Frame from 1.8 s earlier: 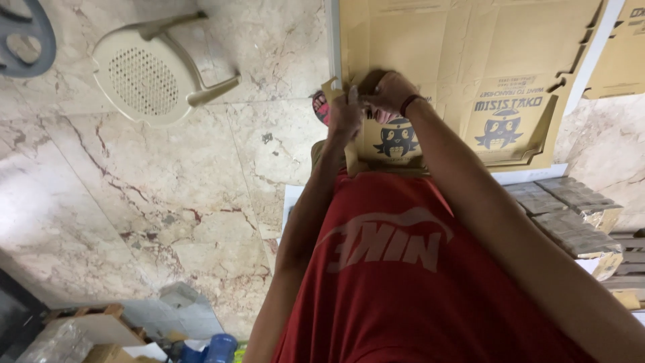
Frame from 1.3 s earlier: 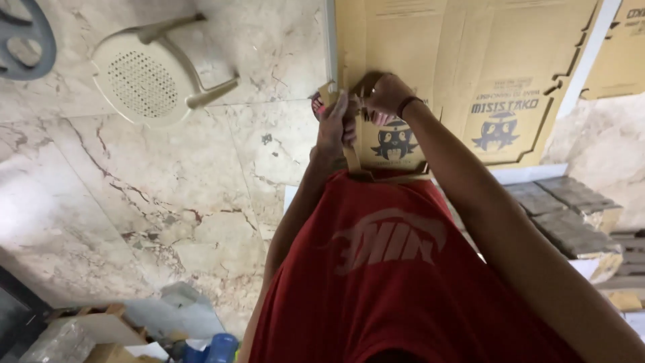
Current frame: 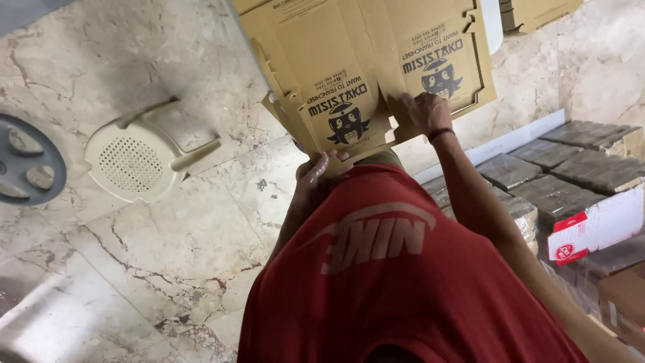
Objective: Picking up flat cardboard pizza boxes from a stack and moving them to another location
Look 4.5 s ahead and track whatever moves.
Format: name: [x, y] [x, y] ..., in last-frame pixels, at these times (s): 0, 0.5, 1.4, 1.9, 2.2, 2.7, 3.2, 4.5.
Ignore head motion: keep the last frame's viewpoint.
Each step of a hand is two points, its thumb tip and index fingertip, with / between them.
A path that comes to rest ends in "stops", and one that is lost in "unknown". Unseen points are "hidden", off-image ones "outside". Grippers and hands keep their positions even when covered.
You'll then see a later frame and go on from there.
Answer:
large die-cut printed cardboard sheet: [368, 63] [373, 60] [381, 37] [379, 42] [379, 28] [380, 40] [374, 45] [383, 41]
left hand: [327, 154]/[335, 154] [309, 127]/[295, 117] [353, 74]/[336, 21] [351, 75]/[337, 21] [339, 76]/[338, 17] [344, 72]/[337, 19] [389, 68]/[378, 91] [393, 53]/[408, 61]
right hand: [401, 103]/[410, 108] [389, 85]/[393, 97] [388, 73]/[389, 83] [390, 65]/[389, 80] [395, 54]/[395, 72] [393, 63]/[386, 86] [402, 68]/[400, 82] [401, 44]/[400, 50]

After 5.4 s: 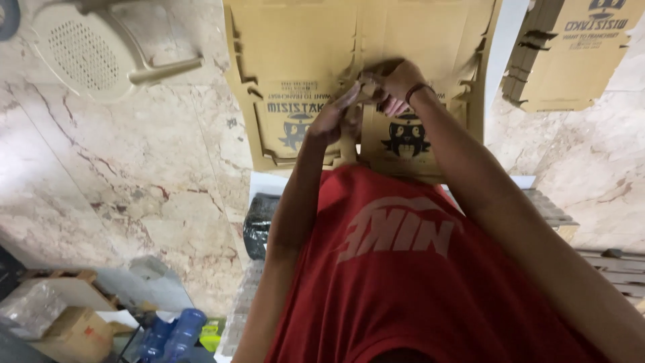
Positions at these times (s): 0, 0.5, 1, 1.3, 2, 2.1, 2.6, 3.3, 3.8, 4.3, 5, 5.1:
large die-cut printed cardboard sheet: [360, 69] [354, 73] [359, 79] [356, 77] [355, 74] [354, 79] [315, 106] [343, 114] [351, 122] [334, 110] [348, 75] [350, 73]
left hand: [355, 98]/[358, 101] [355, 88]/[371, 100] [372, 91]/[376, 78] [367, 124]/[359, 118] outside [272, 2]/outside [216, 130]/[206, 108] [334, 191]/[330, 185] [258, 173]/[230, 163] [256, 181]/[242, 169] [260, 154]/[238, 136] [278, 148]/[253, 124]
right hand: [366, 84]/[380, 95] [364, 76]/[369, 78] [362, 65]/[357, 59] [373, 78]/[376, 84] [335, 169]/[332, 163] [329, 170]/[323, 167] [354, 165]/[360, 158] [392, 182]/[398, 172] [420, 191]/[422, 184] [423, 173]/[425, 167] [430, 153]/[435, 147] [429, 151]/[434, 143]

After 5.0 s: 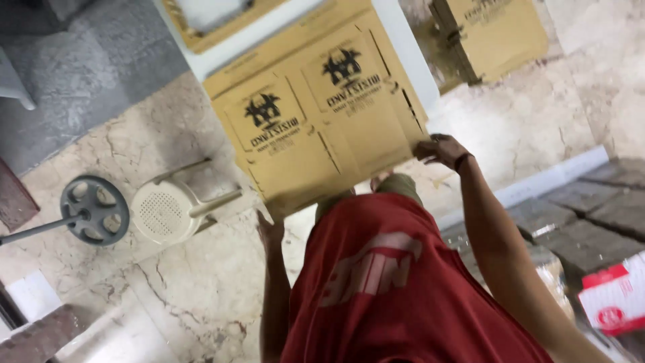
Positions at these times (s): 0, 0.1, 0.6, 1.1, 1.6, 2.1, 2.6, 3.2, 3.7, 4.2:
left hand: [281, 209]/[261, 204] [290, 195]/[264, 184] [418, 133]/[384, 96] [419, 130]/[388, 97] [387, 139]/[394, 100] [396, 141]/[395, 98] [395, 146]/[391, 103] [363, 140]/[394, 119] [357, 151]/[393, 147] [361, 155]/[393, 145]
right hand: [417, 142]/[423, 139] [416, 142]/[423, 139] [422, 138]/[424, 139] [424, 136]/[429, 142] [422, 139]/[421, 140] [420, 139]/[421, 141] [415, 146]/[429, 155] [408, 149]/[399, 159] [382, 155]/[381, 168] [382, 156]/[379, 170]

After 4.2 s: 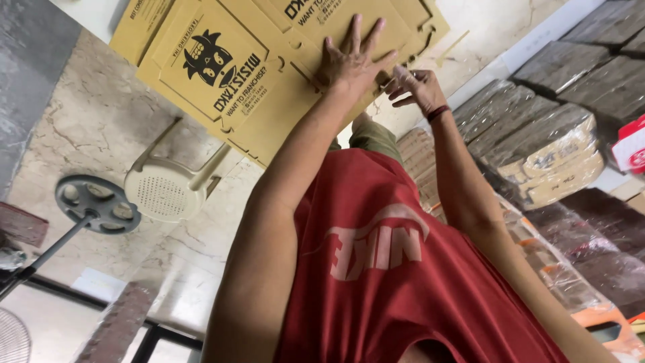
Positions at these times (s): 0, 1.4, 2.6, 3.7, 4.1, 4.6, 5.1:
large die-cut printed cardboard sheet: [290, 55] [290, 51] [290, 45] [294, 25] [285, 25] [268, 40] [257, 62]
left hand: [360, 75]/[399, 47] [336, 68]/[387, 40] [338, 64]/[380, 14] outside outside outside/[332, 4] outside/[322, 1]
right hand: [391, 72]/[389, 89] [352, 99]/[347, 114] [359, 92]/[362, 90] [428, 19]/[429, 4] [407, 51]/[409, 23] [410, 9]/[415, 23] outside/[437, 8]

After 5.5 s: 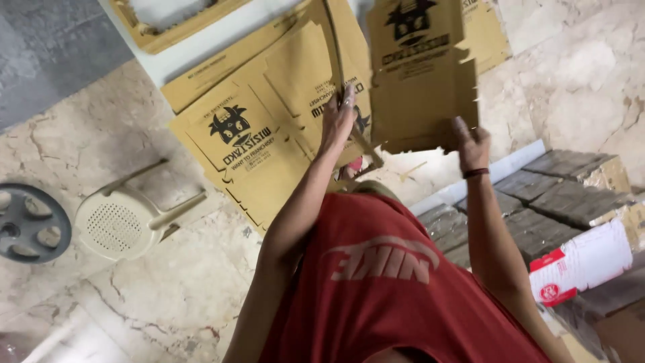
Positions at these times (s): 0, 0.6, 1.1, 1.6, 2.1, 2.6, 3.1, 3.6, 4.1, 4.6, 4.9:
large die-cut printed cardboard sheet: [274, 131] [279, 128] [279, 120] [279, 120] [279, 120] [279, 120] [279, 120] [286, 131] stops
flat printed cardboard box blank: [418, 66] [541, 94] [447, 19] [450, 22] [447, 20] [462, 42] [462, 42] [462, 42] hidden hidden hidden
left hand: [352, 81]/[356, 94] [381, 95]/[369, 97] [457, 62]/[440, 42] outside outside [443, 151]/[439, 144] [263, 224]/[255, 216] [254, 218]/[243, 213] [256, 214]/[235, 213] [312, 166]/[266, 147] [307, 165]/[269, 145]
right hand: [453, 112]/[452, 122] [579, 68]/[586, 85] [500, 43]/[502, 53] [498, 49]/[517, 40] [501, 43]/[508, 42] [466, 138]/[459, 151] [357, 175]/[351, 177] [319, 178]/[318, 181] [318, 176]/[314, 169] [321, 187]/[314, 171] [315, 175]/[316, 177]

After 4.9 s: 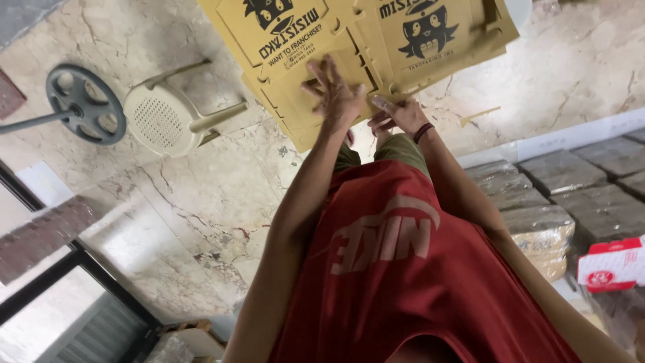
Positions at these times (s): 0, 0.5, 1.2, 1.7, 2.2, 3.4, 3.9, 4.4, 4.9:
large die-cut printed cardboard sheet: [348, 42] [328, 39] [333, 37] [339, 49] [339, 47] [297, 71] [293, 74] stops
left hand: [365, 87]/[325, 54] [378, 91]/[379, 90] [373, 90]/[390, 80] [371, 108]/[343, 53] [350, 102]/[344, 57] [293, 114]/[341, 119] [301, 129]/[339, 111] [289, 118]/[338, 115] [300, 121]/[339, 113]
right hand: [373, 101]/[373, 104] [378, 101]/[385, 105] [377, 101]/[389, 104] [369, 102]/[367, 115] [369, 103]/[367, 105] [316, 133]/[315, 145] [301, 149]/[296, 158] [302, 144]/[294, 150] [309, 139]/[297, 144]

